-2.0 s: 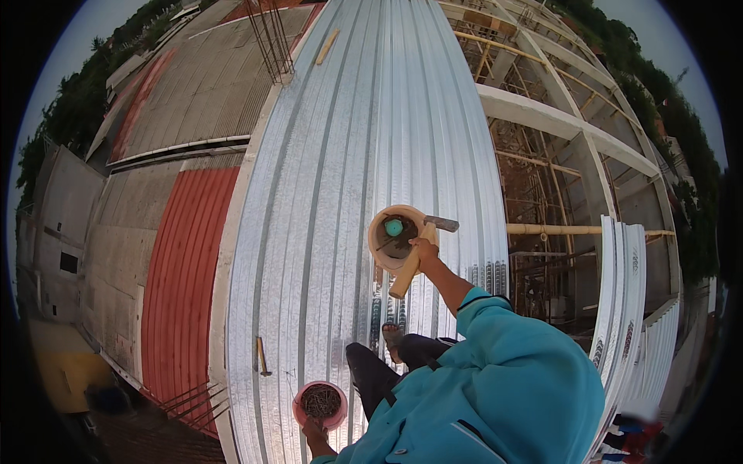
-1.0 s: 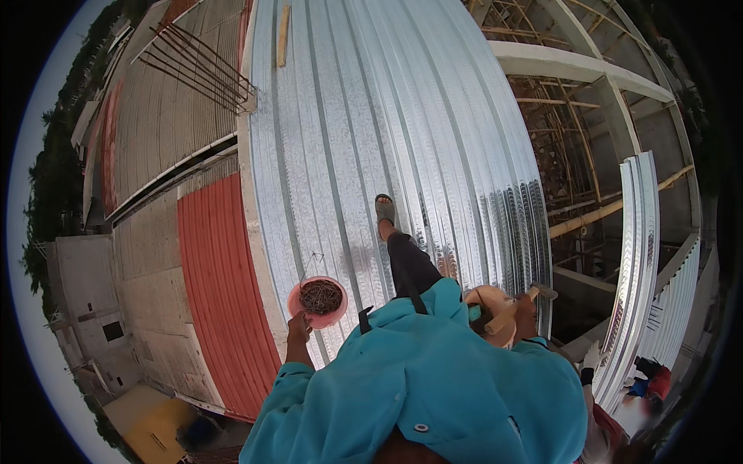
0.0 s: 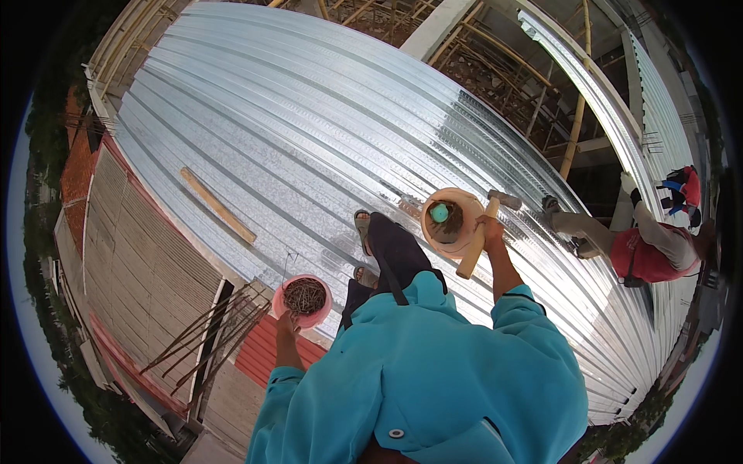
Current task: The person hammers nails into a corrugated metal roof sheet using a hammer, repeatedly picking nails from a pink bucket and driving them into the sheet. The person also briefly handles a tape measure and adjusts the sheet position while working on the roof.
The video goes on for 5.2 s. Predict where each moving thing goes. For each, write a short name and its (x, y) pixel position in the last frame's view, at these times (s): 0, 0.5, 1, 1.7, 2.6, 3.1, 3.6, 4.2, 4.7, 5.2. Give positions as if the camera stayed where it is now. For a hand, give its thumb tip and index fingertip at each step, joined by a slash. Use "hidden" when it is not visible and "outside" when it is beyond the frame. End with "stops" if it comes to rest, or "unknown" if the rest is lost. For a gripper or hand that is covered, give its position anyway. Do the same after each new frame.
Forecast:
pink bucket of nails: (303, 300) (236, 199) (255, 101) (316, 97) (312, 220) (311, 236) (330, 235) stops
orange bucket: (453, 223) (419, 228) (362, 203) (276, 232) (263, 231) stops
wooden-handled hatchet hammer: (483, 232) (439, 239) (361, 242) (254, 257) (244, 249) (241, 258) (239, 260) (225, 263) (225, 254) (244, 244)
left hand: (287, 306)/(292, 308) (214, 190)/(215, 197) (244, 94)/(241, 98) (307, 87)/(304, 86) (315, 229)/(313, 227) (317, 255)/(318, 254) (336, 253)/(336, 251) (330, 236)/(331, 238) (318, 237)/(319, 240) (336, 168)/(338, 167)
right hand: (478, 218)/(477, 221) (436, 226)/(438, 231) (370, 230)/(368, 235) (264, 253)/(262, 255) (249, 246)/(248, 250) (245, 255)/(244, 262) (243, 257)/(243, 263) (231, 262)/(230, 270) (232, 258)/(231, 271) (246, 238)/(251, 250)

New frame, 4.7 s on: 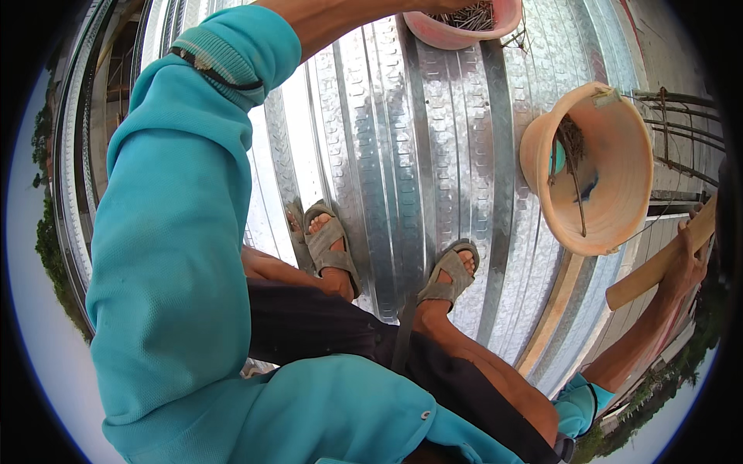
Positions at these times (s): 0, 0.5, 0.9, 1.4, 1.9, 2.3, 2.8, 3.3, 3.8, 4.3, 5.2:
wooden-handled hatchet hammer: (678, 251) (697, 206) (444, 179) (414, 135) (358, 177) (341, 142) (325, 128) (339, 131) (341, 150) (330, 118) (382, 154)
metal nail: hidden (311, 127) (310, 109) (316, 118) (315, 120) (318, 116) (324, 114) (328, 113) (321, 116) (328, 115) hidden
left hand: outside (305, 120)/(310, 121) (306, 110)/(307, 103) (311, 112)/(312, 108) (310, 116)/(309, 113) (319, 118)/(315, 111) (324, 118)/(321, 111) (325, 120)/(323, 113) (317, 110)/(315, 105) (326, 117)/(324, 113) outside
right hand: (685, 224)/(700, 209) (679, 211)/(687, 168) (432, 203)/(432, 184) (393, 146)/(414, 118) (356, 192)/(367, 161) (329, 160)/(346, 130) (312, 151)/(330, 126) (325, 153)/(344, 137) (329, 143)/(346, 138) (312, 141)/(334, 130) (364, 156)/(373, 158)

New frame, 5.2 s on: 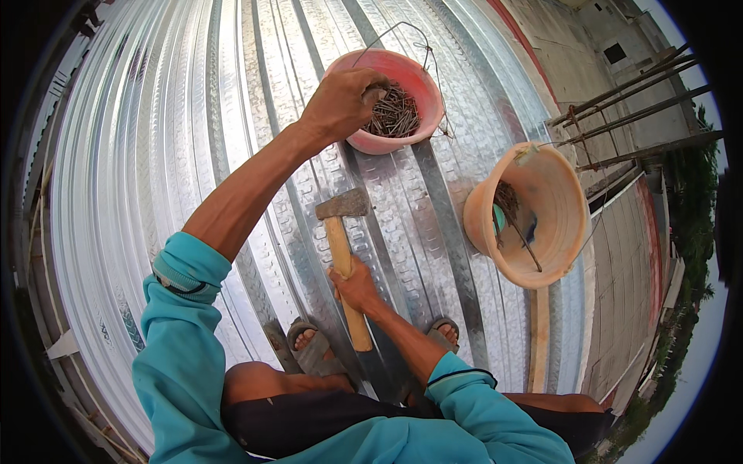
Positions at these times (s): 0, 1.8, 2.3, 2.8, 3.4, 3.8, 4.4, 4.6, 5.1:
wooden-handled hatchet hammer: (344, 264) (329, 259) (303, 256) (290, 243) (298, 257) (291, 206) (300, 273) (274, 233) (254, 212)
metal nail: (378, 93) (280, 237) (280, 236) (283, 236) hidden hidden hidden hidden hidden
left hand: (381, 93)/(385, 78) (279, 240)/(276, 238) (282, 241)/(279, 237) (281, 241)/(280, 237) (255, 338)/(234, 335) (276, 371)/(255, 368) (271, 372)/(255, 365) (271, 375)/(256, 368) (272, 383)/(256, 376)
right hand: (328, 270)/(336, 269) (324, 275)/(334, 259) (305, 270)/(306, 236) (292, 275)/(298, 236) (299, 283)/(310, 246) (277, 275)/(288, 232) (299, 280)/(305, 249) (268, 256)/(279, 213) (254, 258)/(264, 214)

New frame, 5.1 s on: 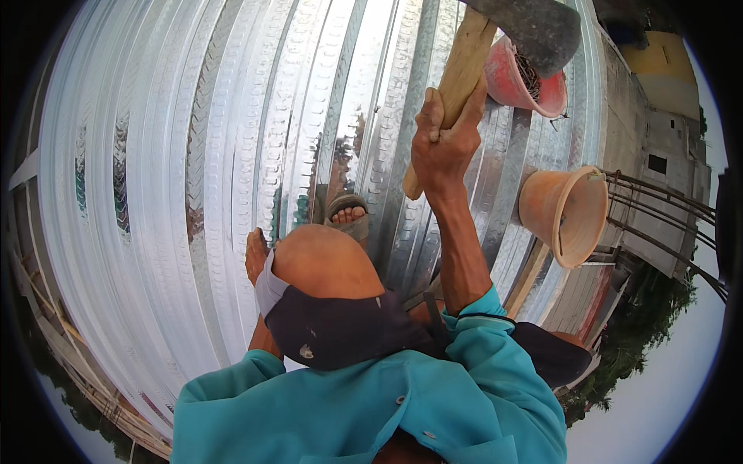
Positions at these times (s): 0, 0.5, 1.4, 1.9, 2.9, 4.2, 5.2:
wooden-handled hatchet hammer: (464, 75) (491, 80) (490, 92) (474, 109) (395, 166) (427, 117) (481, 197)
left hand: (270, 248)/(255, 234) (271, 246)/(257, 231) (302, 257)/(289, 240) (308, 258)/(293, 240) (308, 258)/(291, 240) (275, 227)/(254, 214) (287, 187)/(262, 176)
right hand: (423, 107)/(469, 84) (437, 111)/(478, 92) (427, 114)/(465, 103) (418, 133)/(447, 124) (390, 166)/(406, 160) (422, 145)/(435, 139) (473, 182)/(474, 193)

